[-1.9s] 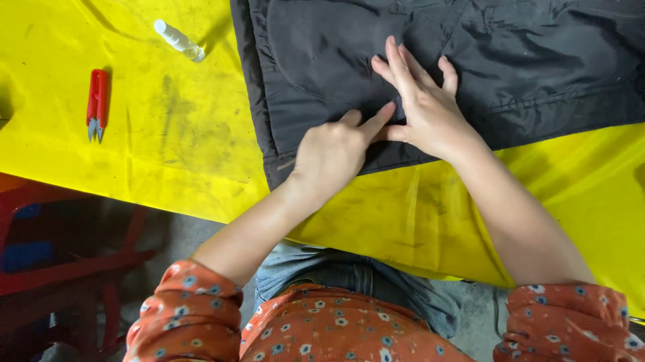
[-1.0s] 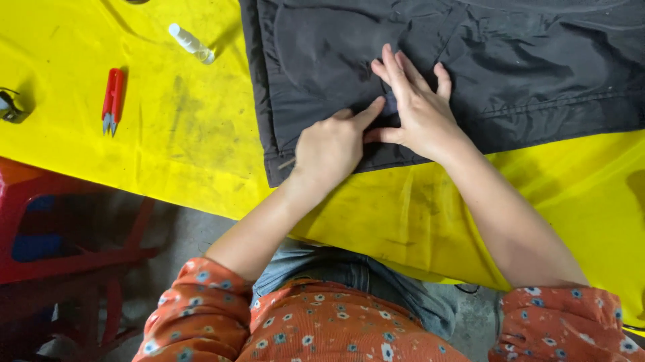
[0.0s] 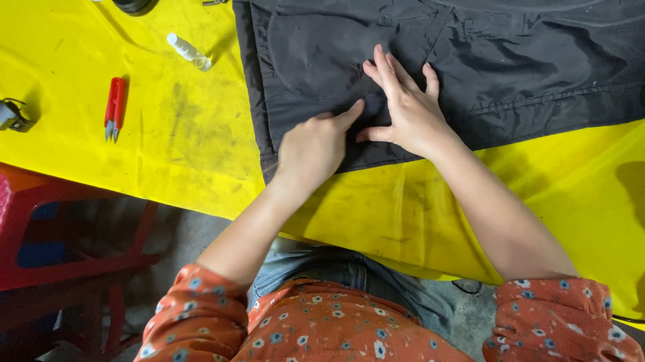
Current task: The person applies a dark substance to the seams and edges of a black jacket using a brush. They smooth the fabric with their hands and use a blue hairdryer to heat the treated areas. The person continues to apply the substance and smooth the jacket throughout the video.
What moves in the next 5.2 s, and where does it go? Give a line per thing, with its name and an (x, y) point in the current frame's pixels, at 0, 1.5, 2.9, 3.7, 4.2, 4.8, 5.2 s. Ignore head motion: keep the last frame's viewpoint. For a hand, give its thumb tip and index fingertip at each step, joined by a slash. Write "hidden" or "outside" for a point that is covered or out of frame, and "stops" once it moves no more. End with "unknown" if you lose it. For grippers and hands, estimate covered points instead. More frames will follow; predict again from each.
wooden stick brush with dark cloth tip: (326, 133) (256, 152) (385, 152) (396, 150) (403, 145) (320, 179) (360, 162)
left hand: (335, 134)/(360, 106) (261, 150)/(262, 128) (400, 155)/(425, 128) (405, 154)/(442, 130) (414, 148)/(446, 125) (328, 180)/(361, 152) (377, 162)/(409, 140)
right hand: (357, 141)/(379, 49) (449, 51)/(460, 29) (429, 156)/(430, 106) (472, 141)/(462, 110) (475, 139)/(463, 108) (496, 118)/(495, 90) (427, 154)/(421, 116)

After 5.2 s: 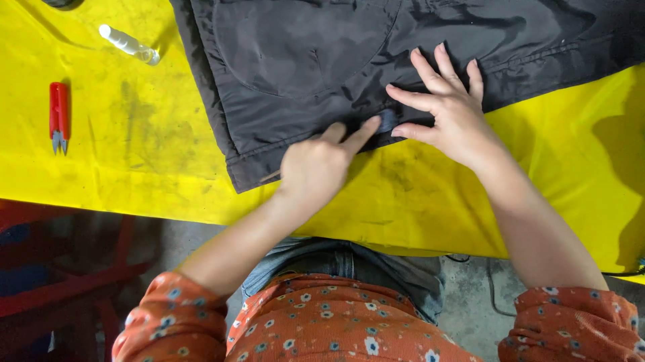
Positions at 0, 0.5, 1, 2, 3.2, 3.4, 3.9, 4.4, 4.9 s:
wooden stick brush with dark cloth tip: (329, 147) (326, 139) (343, 133) (338, 127) (367, 125) (326, 148) (313, 162) (320, 144) (313, 140)
left hand: (347, 145)/(377, 118) (346, 139)/(375, 109) (368, 134)/(392, 105) (357, 128)/(382, 95) (390, 125)/(412, 91) (335, 145)/(368, 112) (325, 158)/(355, 126) (331, 143)/(360, 111) (323, 140)/(351, 102)
right hand: (398, 131)/(388, 90) (398, 131)/(392, 76) (403, 130)/(396, 71) (397, 134)/(408, 55) (397, 132)/(417, 49) stops

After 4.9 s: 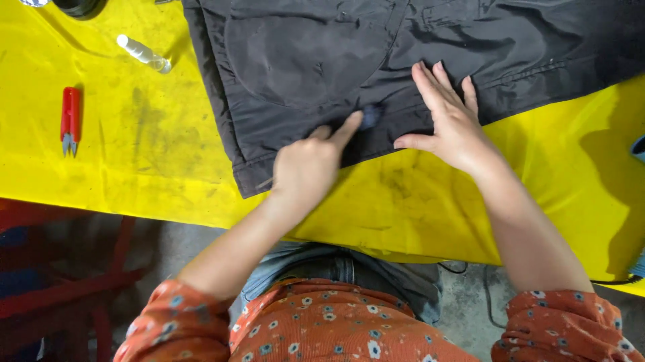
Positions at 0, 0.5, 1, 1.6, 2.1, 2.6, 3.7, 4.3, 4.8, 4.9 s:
wooden stick brush with dark cloth tip: (319, 149) (239, 174) (258, 190) (253, 189) (171, 164) (154, 163) (158, 178) (225, 118) (241, 125) (249, 111)
left hand: (328, 149)/(355, 114) (247, 171)/(259, 142) (264, 187)/(292, 158) (267, 188)/(290, 156) (171, 165)/(166, 140) (152, 164)/(151, 138) (168, 169)/(182, 167) (236, 107)/(238, 90) (248, 101)/(251, 87) (253, 93)/(255, 83)
right hand: (397, 146)/(417, 67) (403, 140)/(417, 69) (417, 123)/(403, 98) (421, 117)/(400, 103) (412, 114)/(400, 100) (408, 108)/(400, 97) (247, 98)/(226, 8) (259, 91)/outside (268, 95)/(263, 2) (269, 92)/(261, 3)

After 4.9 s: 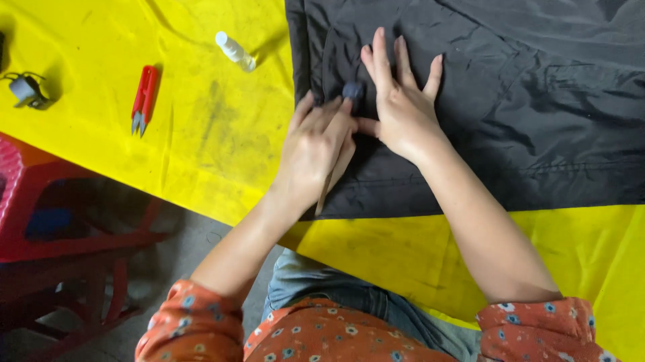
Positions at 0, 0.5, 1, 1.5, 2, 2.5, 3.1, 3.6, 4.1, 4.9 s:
wooden stick brush with dark cloth tip: (337, 146) (328, 122) (325, 132) (331, 169) (326, 160) (324, 119) (301, 90) (208, 135) (210, 137) (216, 139)
left hand: (345, 128)/(350, 118) (337, 119)/(333, 113) (335, 126)/(335, 117) (332, 151)/(338, 151) (330, 143)/(336, 126) (333, 116)/(337, 108) (314, 77)/(323, 76) (171, 130)/(213, 119) (192, 134)/(210, 130) (194, 136)/(211, 131)
right hand: (352, 121)/(378, 34) (346, 123)/(378, 37) (344, 125)/(379, 37) (343, 126)/(377, 38) (343, 127)/(375, 38) (344, 127)/(378, 39) (341, 134)/(381, 37) (339, 131)/(376, 34) (352, 98)/(374, 33) unknown

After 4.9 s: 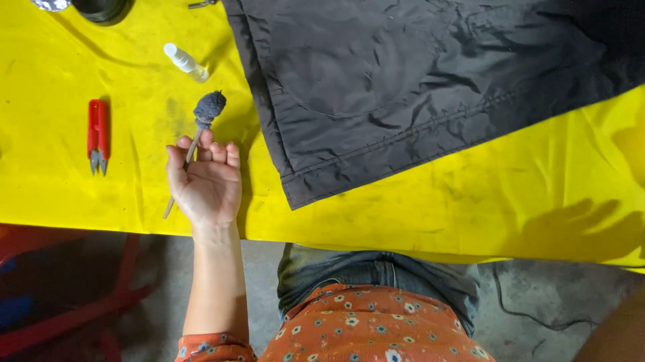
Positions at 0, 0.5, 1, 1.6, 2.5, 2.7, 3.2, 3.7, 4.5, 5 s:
wooden stick brush with dark cloth tip: (192, 149) (191, 152) (186, 154) stops
blue hairdryer: hidden hidden (587, 112) (403, 89) (353, 117) (370, 106) (428, 79) (377, 78) (365, 112) (471, 127)
left hand: (168, 150)/(186, 141) (169, 150)/(186, 142) (165, 150)/(182, 148) (161, 154)/(177, 150) stops

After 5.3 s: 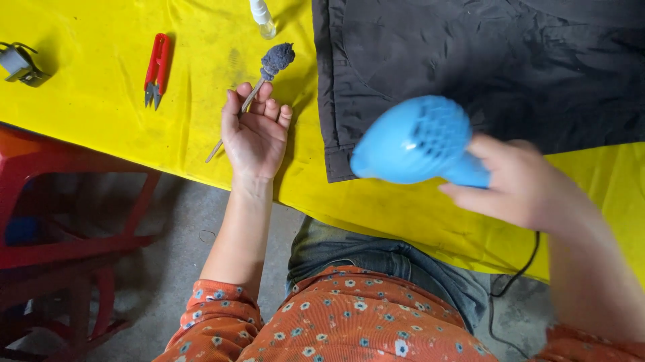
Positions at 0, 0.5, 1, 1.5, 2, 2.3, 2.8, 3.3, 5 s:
blue hairdryer: (418, 144) (544, 135) (434, 88) (471, 86) (559, 95) (423, 95) (470, 133) (454, 144) (603, 127)
right hand: (452, 193)/(447, 163) (543, 193)/(560, 161) (457, 149)/(458, 107) (488, 147)/(502, 120) (548, 157)/(565, 121) (449, 152)/(453, 118) (500, 182)/(515, 159) (482, 189)/(494, 173) (595, 182)/(607, 171)

